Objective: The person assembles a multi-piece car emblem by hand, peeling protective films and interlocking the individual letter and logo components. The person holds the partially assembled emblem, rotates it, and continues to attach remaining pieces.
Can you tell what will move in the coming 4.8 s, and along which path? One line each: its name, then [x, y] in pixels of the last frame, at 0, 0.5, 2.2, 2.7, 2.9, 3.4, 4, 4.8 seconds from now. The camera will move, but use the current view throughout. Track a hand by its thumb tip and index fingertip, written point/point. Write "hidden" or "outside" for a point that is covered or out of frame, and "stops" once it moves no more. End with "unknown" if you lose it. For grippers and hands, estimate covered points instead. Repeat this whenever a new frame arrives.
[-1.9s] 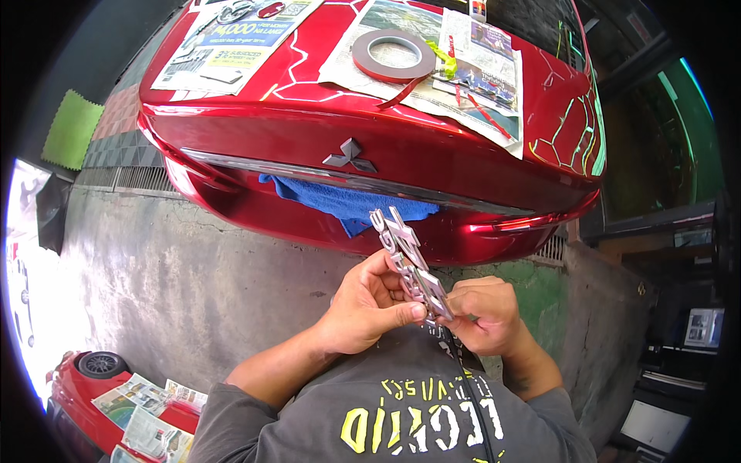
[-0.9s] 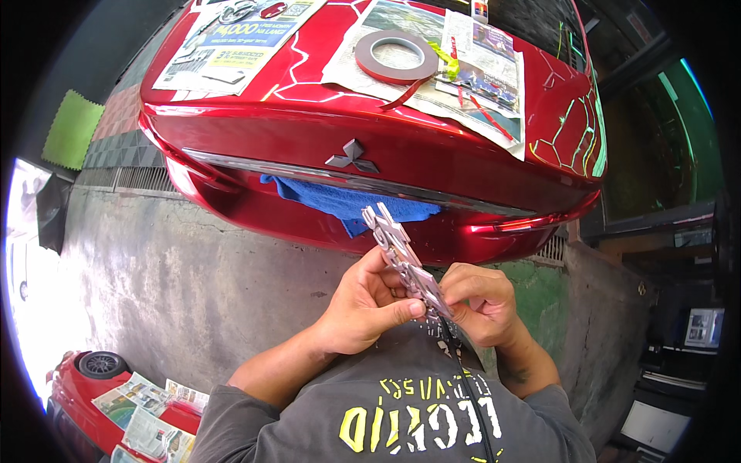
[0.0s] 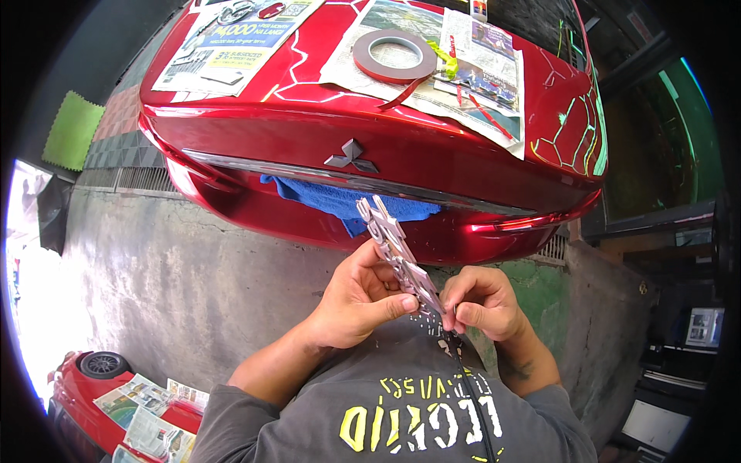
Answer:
chrome Mirage G4 emblem: [399, 255] [405, 261] [413, 273] [415, 277] [417, 278] [412, 266] [406, 266] [413, 253]
small metal blade: hidden hidden [464, 304] hidden hidden hidden [474, 302] [480, 301]
left hand: [414, 303]/[409, 251] [421, 309]/[414, 263] [427, 317]/[424, 266] [431, 317]/[422, 272] [430, 316]/[423, 267] [425, 307]/[420, 262] [426, 306]/[418, 266] [419, 299]/[413, 288]
right hand: [457, 313]/[450, 305] [438, 310]/[438, 307] [447, 319]/[439, 313] [443, 316]/[441, 318] [476, 289]/[473, 300] [506, 275]/[507, 282] [449, 303]/[449, 301] [447, 300]/[449, 302]

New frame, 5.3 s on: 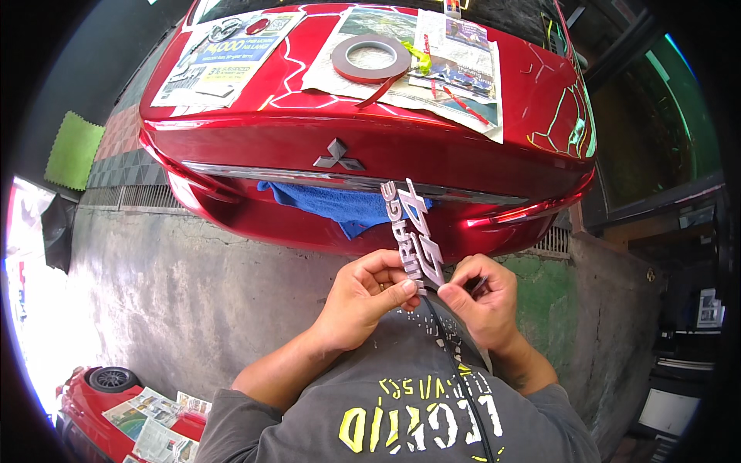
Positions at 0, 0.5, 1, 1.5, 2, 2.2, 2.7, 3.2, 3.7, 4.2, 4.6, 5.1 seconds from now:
chrome Mirage G4 emblem: [412, 237] [421, 237] [450, 236] [454, 239] [461, 231] [461, 235] [429, 234] [422, 230] [419, 231] [409, 236] [399, 234] [401, 235]
small metal blade: [477, 285] hidden hidden hidden hidden hidden [486, 259] [433, 278] [425, 283] [419, 287] [412, 283] [414, 280]
left hand: [411, 284]/[414, 264] [407, 284]/[418, 250] [405, 280]/[420, 262] [420, 285]/[415, 292] [424, 299]/[425, 234] [425, 291]/[422, 234] [415, 290]/[429, 269] [416, 290]/[419, 254] [413, 295]/[419, 262] [407, 294]/[409, 271] [404, 292]/[401, 268] [400, 291]/[401, 266]
right hand: [444, 283]/[454, 287] [468, 260]/[477, 260] [450, 267]/[457, 258] [453, 267]/[459, 260] [458, 264]/[466, 257] [452, 268]/[462, 258] [466, 261]/[467, 254] [446, 285]/[444, 264] [447, 291]/[440, 272] [447, 293]/[436, 277] [434, 299]/[431, 276] [439, 295]/[431, 272]

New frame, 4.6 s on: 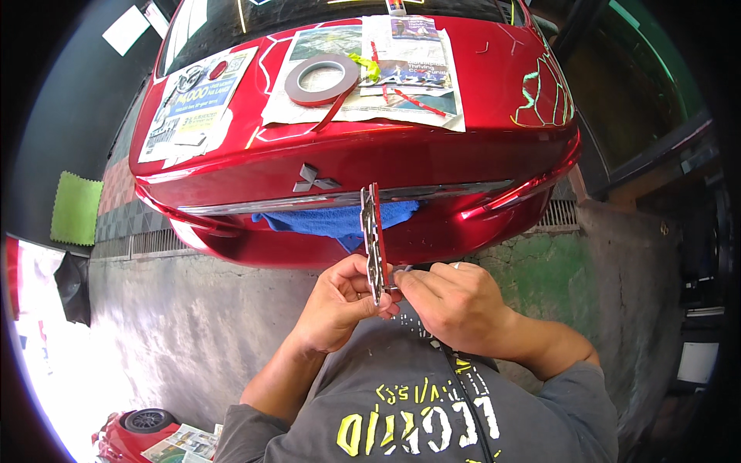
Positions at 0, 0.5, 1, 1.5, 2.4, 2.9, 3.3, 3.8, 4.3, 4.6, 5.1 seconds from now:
chrome Mirage G4 emblem: [373, 243] [374, 244] [376, 244] [377, 248] [401, 257] [414, 261] [417, 269] [405, 265] [454, 258] [449, 258] [444, 272]
small metal blade: [393, 288] [393, 285] [395, 280] [400, 275] [415, 310] [438, 341] [449, 310] [476, 290] [499, 271] [499, 267] [511, 261]
left hand: [387, 298]/[381, 275] [381, 298]/[381, 274] [382, 300]/[382, 277] [389, 304]/[388, 280] [397, 320]/[409, 284] [407, 323]/[416, 294] [424, 331]/[428, 300] [414, 327]/[425, 298] [407, 291]/[412, 262] [404, 288]/[403, 261] [399, 286]/[399, 269]
right hand: [418, 300]/[409, 279] [422, 296]/[407, 275] [421, 295]/[406, 274] [422, 299]/[414, 290] [422, 309]/[410, 299] [434, 316]/[427, 314] [435, 313]/[440, 306] [528, 285]/[539, 287] [479, 280]/[465, 259] [466, 263]/[466, 254] [474, 254]/[480, 241]

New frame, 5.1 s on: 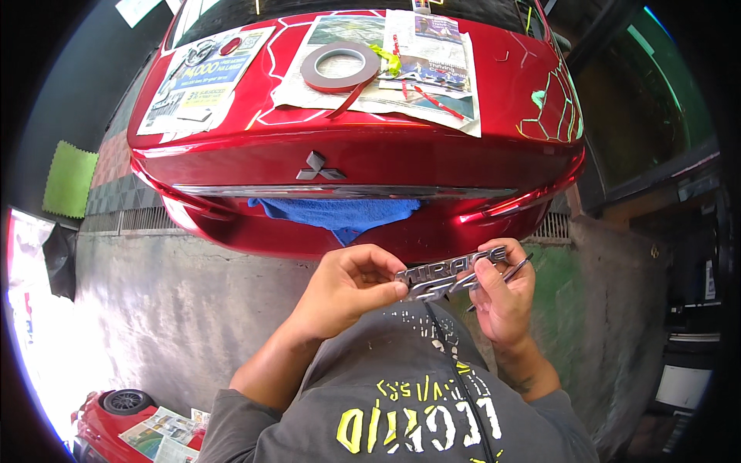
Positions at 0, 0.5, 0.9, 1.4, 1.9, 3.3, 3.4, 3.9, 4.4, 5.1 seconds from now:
chrome Mirage G4 emblem: [449, 275] [438, 282] [423, 265] [371, 285] [389, 301] [396, 303] [396, 304] [403, 309] [406, 309] [415, 313]
small metal blade: [515, 270] [501, 275] [501, 275] [444, 275] [418, 282] [420, 288] [420, 288] [426, 293] [430, 294] [441, 294]
left hand: [403, 286]/[404, 269] [399, 279]/[398, 277] [399, 269]/[403, 256] [378, 264]/[381, 262] [391, 284]/[398, 282] [401, 291]/[408, 286] [402, 291]/[410, 285] [409, 297]/[418, 293] [414, 296]/[422, 292] [425, 297]/[430, 291]
right hand: [481, 260]/[486, 247] [463, 281]/[465, 277] [458, 276]/[457, 276] [437, 282]/[434, 265] [425, 286]/[430, 275] [422, 289]/[427, 281] [425, 289]/[428, 281] [427, 294]/[434, 287] [435, 294]/[441, 287] [447, 293]/[453, 286]

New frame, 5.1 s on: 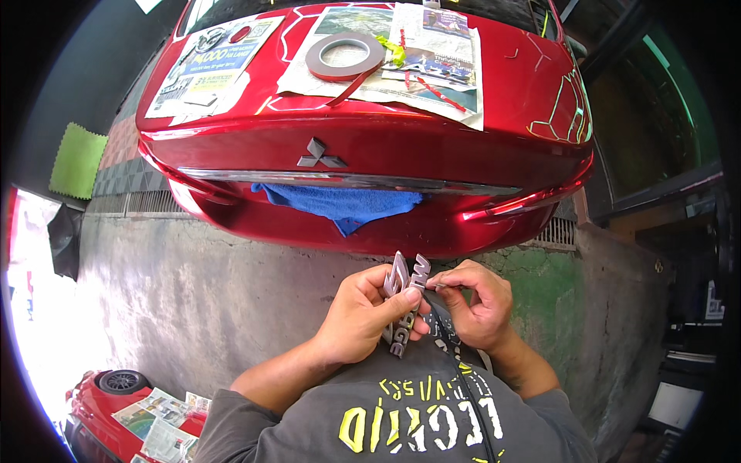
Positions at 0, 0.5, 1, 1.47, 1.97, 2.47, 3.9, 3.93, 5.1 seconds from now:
chrome Mirage G4 emblem: [404, 304] [405, 303] [401, 303] [395, 296] [394, 296] [387, 297] [380, 295] [380, 295] [374, 288]
small metal blade: [433, 287] [434, 286] [428, 284] [423, 282] [424, 283] hidden [408, 268] [408, 267] [401, 261]
left hand: [415, 289]/[421, 283] [416, 291]/[422, 284] [411, 291]/[420, 289] [406, 287]/[416, 281] [403, 284]/[415, 284] [397, 282]/[408, 280] [380, 271]/[387, 258] [380, 271]/[387, 258] [374, 265]/[381, 251]
right hand: [439, 287]/[445, 280] [433, 287]/[440, 279] [425, 288]/[430, 281] [425, 282]/[430, 275] [421, 283]/[429, 275] [413, 278]/[414, 270] [412, 270]/[414, 259] [411, 269]/[414, 259] [407, 263]/[411, 255]

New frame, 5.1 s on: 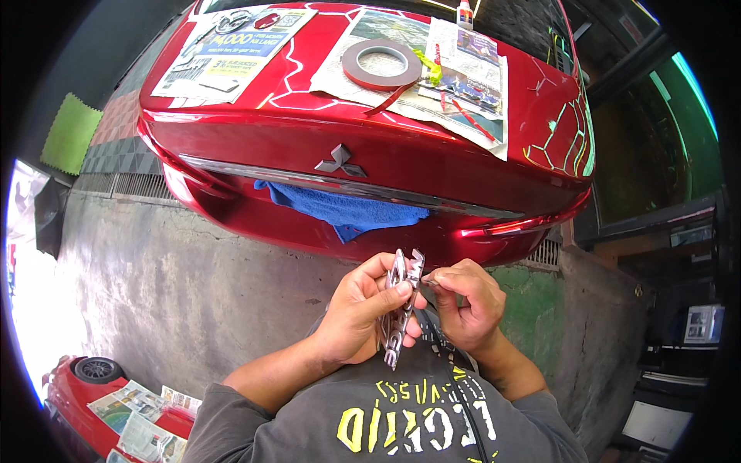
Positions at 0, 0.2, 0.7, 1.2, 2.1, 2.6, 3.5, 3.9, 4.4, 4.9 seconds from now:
chrome Mirage G4 emblem: [401, 306] [399, 305] [397, 302] [401, 306] [415, 310] [413, 312] [372, 292] [367, 290] [371, 291] [382, 289]
small metal blade: [427, 281] [424, 278] [426, 279] [428, 280] [434, 288] [437, 292] [399, 265] [394, 261] [397, 262] [398, 266]
left hand: [403, 284]/[408, 269] [402, 282]/[406, 268] [403, 279]/[406, 262] [407, 282]/[412, 265] [423, 295]/[425, 271] [422, 300]/[424, 272] [363, 265]/[399, 246] [358, 264]/[395, 243] [361, 261]/[397, 241] [380, 270]/[404, 240]
right hand: [431, 282]/[440, 277] [427, 280]/[436, 274] [423, 273]/[428, 270] [433, 280]/[442, 276] [437, 284]/[445, 283] [437, 292]/[443, 286] [418, 280]/[421, 264] [413, 279]/[413, 257] [416, 277]/[417, 259] [415, 280]/[416, 263]

